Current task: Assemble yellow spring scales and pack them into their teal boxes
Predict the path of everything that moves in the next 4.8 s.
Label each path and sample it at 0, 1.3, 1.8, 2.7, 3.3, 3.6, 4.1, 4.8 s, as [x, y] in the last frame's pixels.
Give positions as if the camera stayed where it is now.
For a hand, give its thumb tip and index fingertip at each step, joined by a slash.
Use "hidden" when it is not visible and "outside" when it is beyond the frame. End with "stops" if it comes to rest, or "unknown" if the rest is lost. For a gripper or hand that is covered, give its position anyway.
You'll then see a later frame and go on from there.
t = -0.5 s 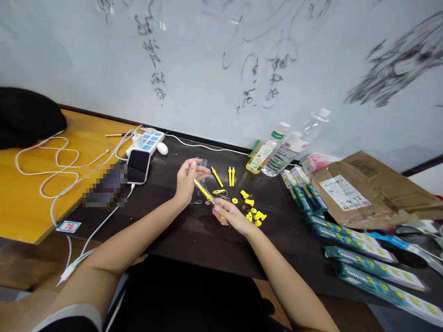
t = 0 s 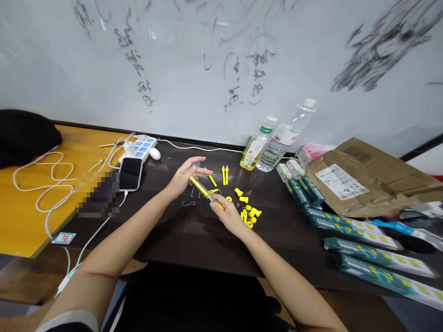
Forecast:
assembled yellow spring scale: [207, 193] [228, 186] [233, 193] [207, 198] [206, 197] [208, 198] [209, 203] [215, 192]
teal and white box: [352, 228] [352, 228] [352, 228] [352, 228] [327, 218] [329, 222] [324, 217] [288, 173]
left hand: [199, 165]/[205, 160] [205, 182]/[205, 177] [223, 216]/[226, 200] [215, 192]/[215, 184] [214, 192]/[213, 182] [215, 193]/[215, 183] [218, 197]/[220, 189] [215, 194]/[219, 187]

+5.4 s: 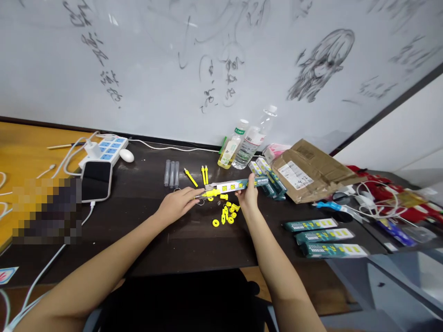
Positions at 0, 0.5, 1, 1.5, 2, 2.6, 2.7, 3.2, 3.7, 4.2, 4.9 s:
assembled yellow spring scale: [202, 195] [202, 194] [200, 199] [197, 198] [189, 187] [181, 183] [180, 181] [155, 163] hidden hidden hidden
teal and white box: [237, 185] [239, 185] [239, 185] [230, 189] [222, 185] [216, 184] [215, 184] [195, 194] [198, 225] [205, 226] [203, 228]
left hand: [197, 200]/[203, 191] [196, 200]/[202, 191] [197, 203]/[203, 194] [197, 202]/[198, 194] [189, 190]/[189, 177] [189, 186]/[171, 164] [191, 187]/[179, 168] [162, 164]/[168, 166] [194, 190]/[180, 172] [180, 177]/[178, 177] [186, 180]/[189, 184]
right hand: [252, 173]/[248, 183] [257, 173]/[252, 183] [252, 173]/[251, 181] [242, 177]/[237, 184] [232, 178]/[224, 185] [224, 181]/[215, 184] [224, 181]/[214, 184] [208, 199]/[201, 194] [194, 211]/[200, 186] [196, 217]/[198, 187] [196, 221]/[196, 189]

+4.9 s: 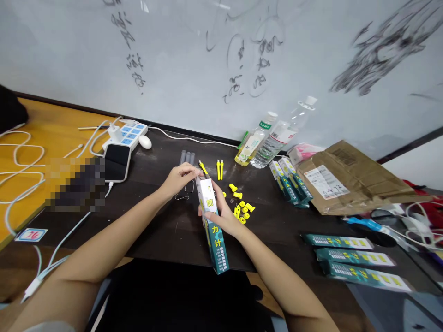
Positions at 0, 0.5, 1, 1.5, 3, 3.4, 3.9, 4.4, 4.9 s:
teal and white box: [213, 224] [213, 224] [212, 225] [211, 225] [212, 224] [213, 224] [220, 225] stops
left hand: [199, 172]/[202, 176] [198, 171]/[201, 169] [197, 172]/[209, 172] [198, 173]/[204, 177] [199, 179]/[199, 179] [201, 175]/[204, 183] [206, 179]/[209, 169] [206, 181]/[214, 174] [206, 182]/[215, 178]
right hand: [206, 215]/[209, 182] [205, 216]/[210, 181] [204, 219]/[207, 183] [204, 217]/[207, 184] [205, 216]/[210, 182] [206, 216]/[210, 181] [211, 210]/[211, 181] [208, 206]/[208, 185] [206, 207]/[207, 186]

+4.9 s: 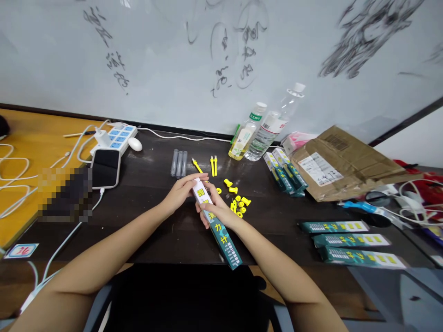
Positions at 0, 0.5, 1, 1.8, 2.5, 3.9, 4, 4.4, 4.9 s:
teal and white box: [217, 224] [219, 225] [194, 190] [195, 174] [296, 167] [286, 171] stops
yellow rod with spring: [215, 166] [215, 166] [215, 166] [215, 166] [215, 166] [213, 158] [210, 166] [214, 183] [206, 181]
left hand: [198, 181]/[208, 176] [201, 185]/[210, 177] [175, 162]/[174, 153] [196, 175]/[173, 149] [207, 203]/[215, 204] [198, 186]/[203, 182] [194, 179]/[198, 176] [202, 187]/[202, 184] [195, 180]/[196, 180]
right hand: [200, 206]/[200, 185] [201, 204]/[201, 185] [206, 193]/[198, 186] [202, 198]/[199, 183] [293, 186]/[302, 179] [217, 163]/[218, 165] [213, 170]/[216, 171] [211, 184]/[217, 182] [216, 183]/[222, 181]

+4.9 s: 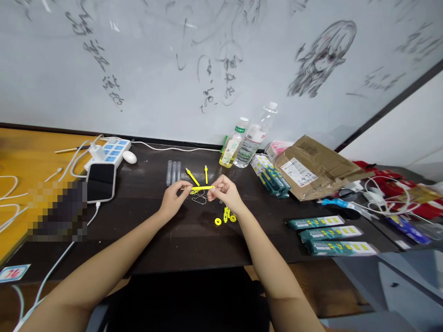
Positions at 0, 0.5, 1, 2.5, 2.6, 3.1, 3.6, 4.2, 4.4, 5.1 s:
yellow rod with spring: [201, 188] [194, 194] [196, 192] [197, 198] [196, 198] [193, 200] [196, 189] stops
yellow plastic ring: [218, 221] [218, 221] [212, 217] [206, 195] [206, 196] [207, 195] [207, 193] [202, 195] [203, 194] [200, 201]
left hand: [191, 188]/[192, 188] [197, 196]/[200, 193] [196, 193]/[199, 192] [198, 200]/[199, 197] [198, 199]/[200, 198] [198, 202]/[199, 198] [192, 189]/[187, 175] [191, 184]/[192, 182] [192, 185]/[192, 183] [198, 193]/[198, 192]
right hand: [211, 189]/[216, 187] [214, 212]/[215, 206] [214, 219]/[215, 218] [207, 194]/[204, 193] [207, 195]/[207, 193] [200, 202]/[203, 199] [205, 195]/[206, 194] [200, 195]/[204, 195] [200, 195]/[204, 195] [198, 197]/[201, 198]

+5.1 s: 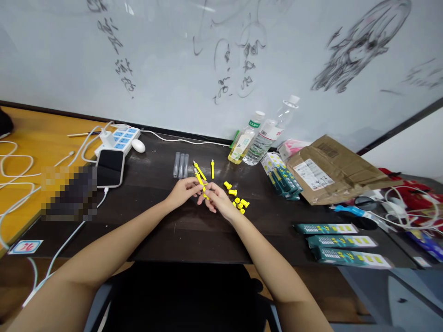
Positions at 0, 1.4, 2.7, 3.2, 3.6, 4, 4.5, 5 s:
left hand: [205, 187]/[204, 186] [199, 178]/[201, 173] [204, 183]/[201, 182] [205, 186]/[199, 184] [206, 188]/[198, 187] [206, 189]/[198, 188] [203, 182]/[206, 179] [204, 189]/[198, 198]

